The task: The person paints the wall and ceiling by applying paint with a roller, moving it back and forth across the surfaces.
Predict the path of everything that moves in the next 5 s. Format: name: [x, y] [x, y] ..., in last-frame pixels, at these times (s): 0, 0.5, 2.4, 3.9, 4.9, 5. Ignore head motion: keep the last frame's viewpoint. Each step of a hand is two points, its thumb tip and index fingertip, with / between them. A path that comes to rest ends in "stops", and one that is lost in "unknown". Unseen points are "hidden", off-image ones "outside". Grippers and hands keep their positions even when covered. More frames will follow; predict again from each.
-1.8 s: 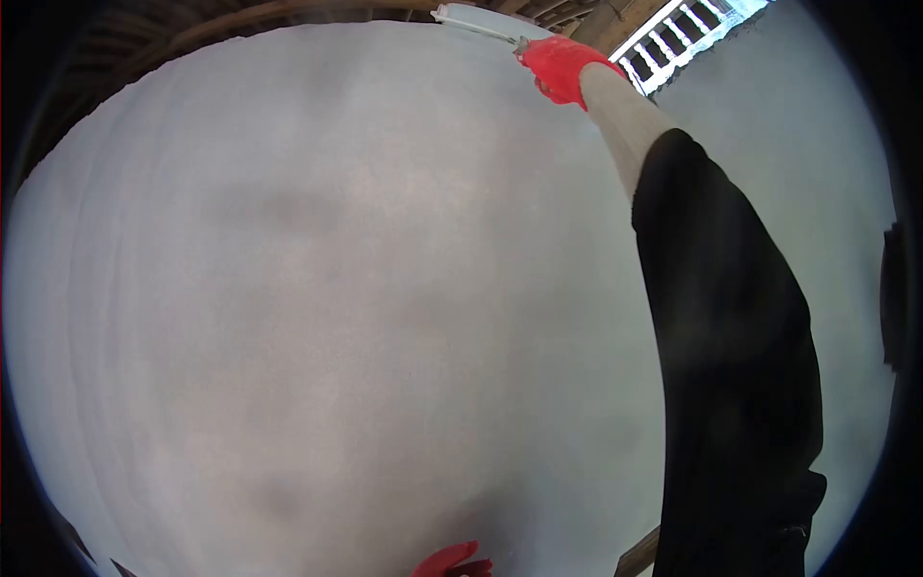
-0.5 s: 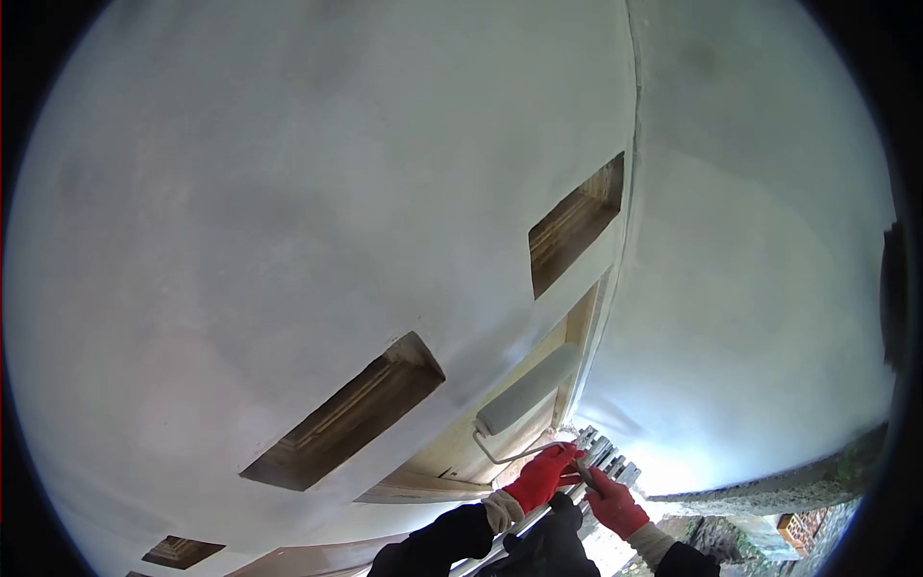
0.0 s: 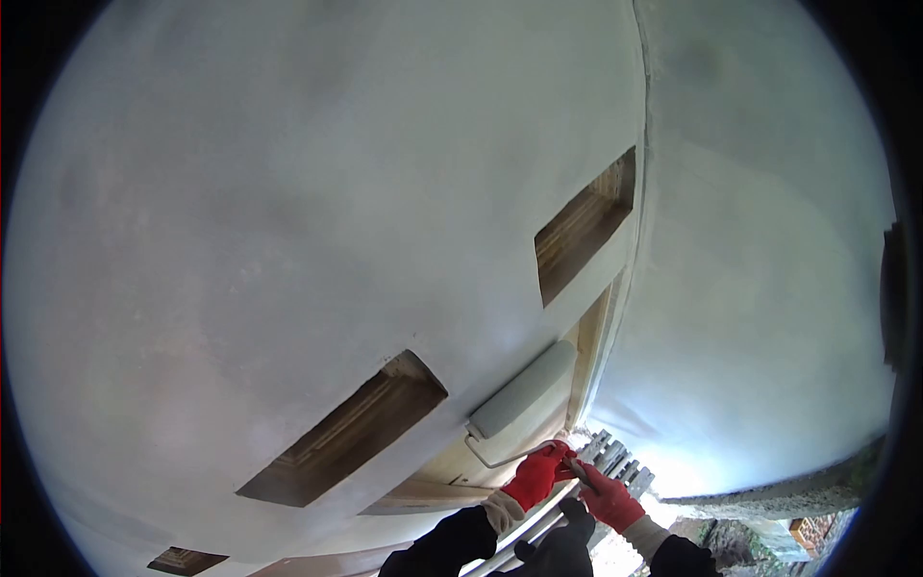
paint roller: [524, 389] [537, 298] [601, 185] [608, 204] [610, 220] [611, 217]
left hand: [559, 442]/[567, 445] [603, 395]/[615, 401] [559, 306]/[557, 295] [637, 229]/[641, 233] [636, 242]/[639, 245] [636, 240]/[640, 243]
right hand: [584, 488]/[581, 458] [638, 459]/[640, 424] [593, 206]/[592, 195] [651, 254]/[648, 246] stops

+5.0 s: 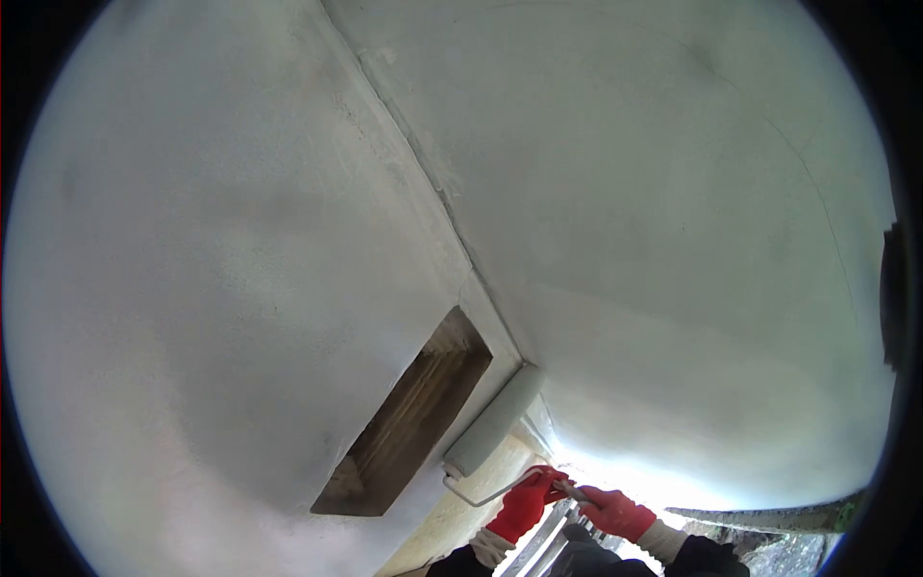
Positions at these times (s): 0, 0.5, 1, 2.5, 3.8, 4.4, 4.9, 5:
paint roller: [495, 420] [505, 439] [495, 430] [434, 365] [235, 152] hidden hidden hidden
left hand: [547, 469]/[558, 471] [556, 486]/[564, 488] [549, 477]/[558, 478] [516, 444]/[531, 442] [533, 516]/[433, 443] outside outside outside
right hand: [582, 505]/[575, 490] [586, 519]/[581, 502] [580, 513]/[576, 492] [558, 487]/[550, 456] [568, 428]/[544, 373] unknown

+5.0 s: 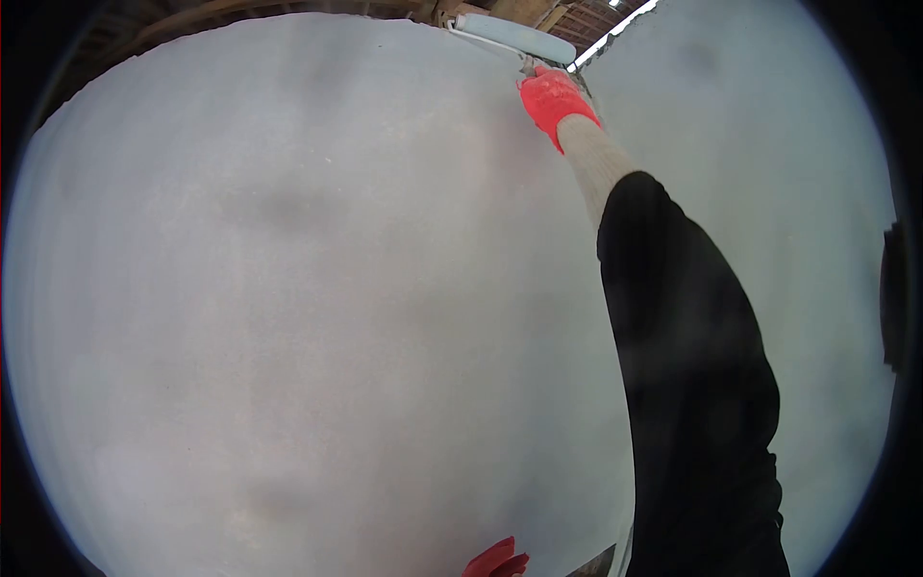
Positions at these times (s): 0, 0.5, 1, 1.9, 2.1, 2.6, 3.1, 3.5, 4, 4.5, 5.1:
paint roller: [515, 39] [714, 321] outside [578, 556] [586, 509] [575, 126] outside hidden outside outside outside
left hand: outside/[507, 548] outside outside outside outside outside outside unknown
right hand: [524, 77]/[531, 82] [694, 475]/[696, 434] outside outside outside [657, 340]/[658, 286] outside [862, 187]/[752, 64] unknown

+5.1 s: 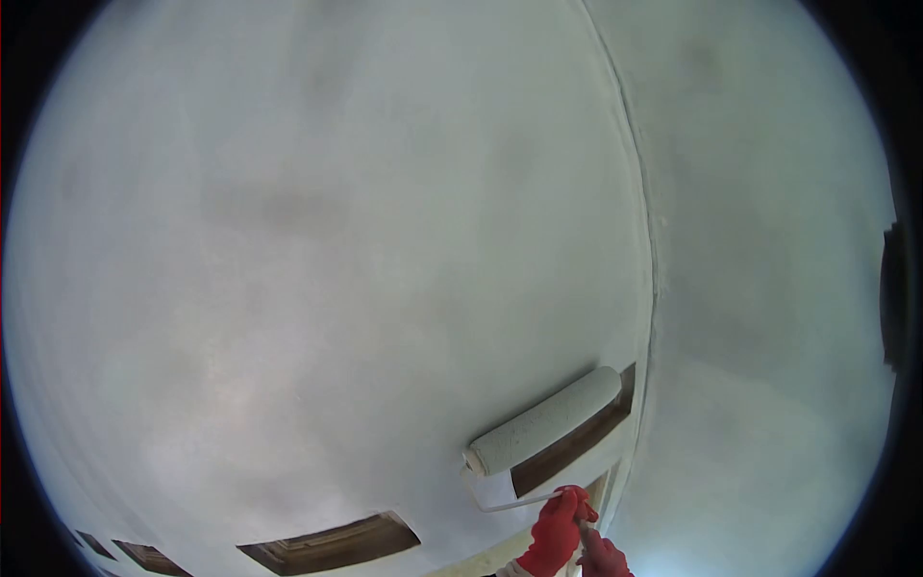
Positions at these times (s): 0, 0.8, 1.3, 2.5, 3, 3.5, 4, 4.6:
paint roller: [545, 421] outside hidden [593, 407] [579, 521] [548, 534] [543, 519] [529, 441]
left hand: [569, 487]/[584, 492] [509, 537]/[504, 476] [422, 466]/[409, 403] [621, 504]/[628, 488] [592, 563]/outside [558, 566]/[577, 576] [554, 552]/[559, 570] [541, 497]/[546, 523]
right hand: [592, 557]/[588, 528] [577, 203]/[557, 136] outside [602, 546]/[618, 513] outside outside outside [571, 565]/[567, 537]

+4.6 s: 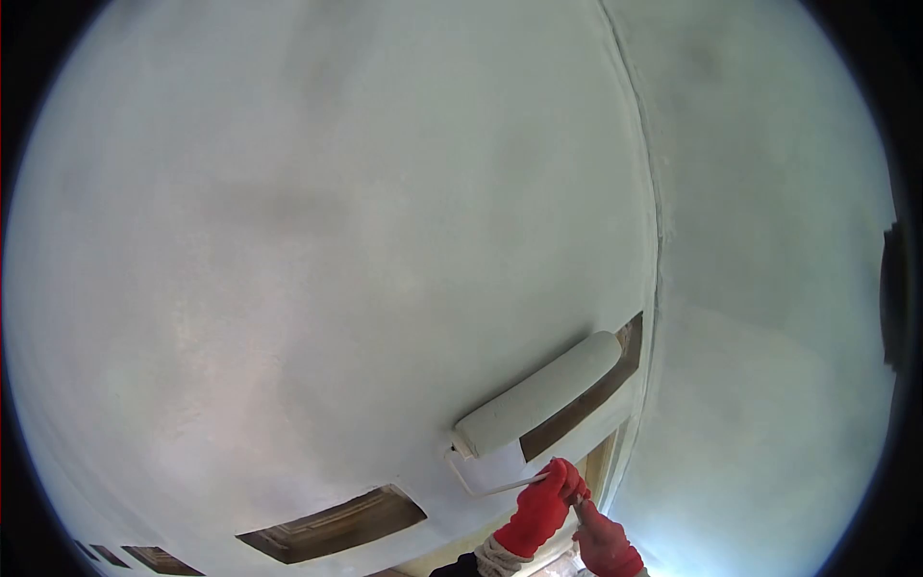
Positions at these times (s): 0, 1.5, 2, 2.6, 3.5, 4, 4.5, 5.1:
paint roller: [538, 394] hidden outside [574, 500] [540, 502] [538, 449] [462, 184] hidden
left hand: [555, 454]/[562, 483] [298, 357]/[289, 281] [511, 507]/[511, 460] [596, 551]/[599, 546] [561, 539]/[571, 549] [560, 509]/[575, 517] [539, 495]/[532, 422] [391, 380]/[388, 311]

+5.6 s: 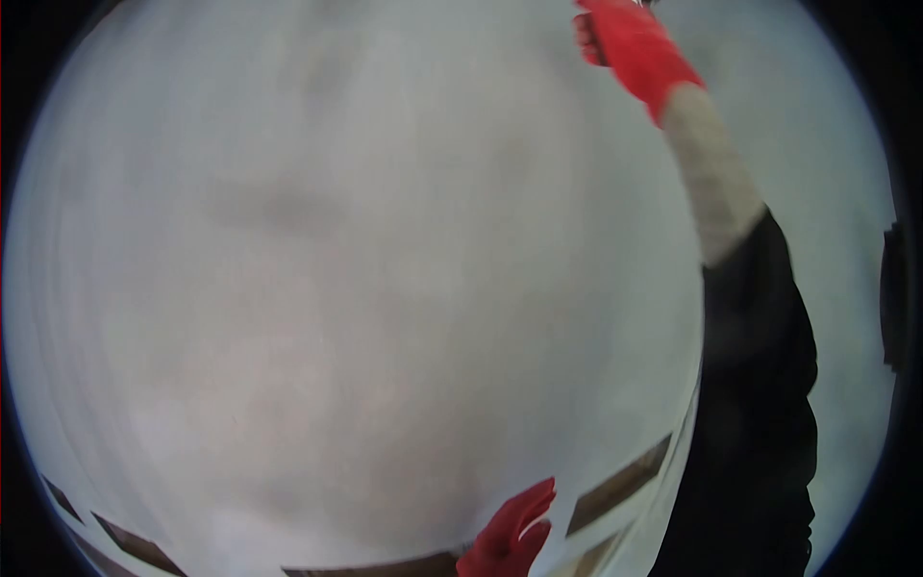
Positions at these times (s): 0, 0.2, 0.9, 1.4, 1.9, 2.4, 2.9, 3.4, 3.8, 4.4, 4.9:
paint roller: [639, 3] [695, 204] outside outside outside [539, 536] [503, 90] outside outside [783, 273] outside
left hand: [548, 522]/[545, 484] [587, 531]/[581, 492] outside outside outside outside outside [501, 523]/[509, 464] [650, 478]/[643, 443] [710, 451]/[703, 434] outside
right hand: outside/[581, 1] [699, 285]/[695, 242] outside outside outside outside [662, 468]/[666, 385] outside outside [772, 335]/[781, 307] outside

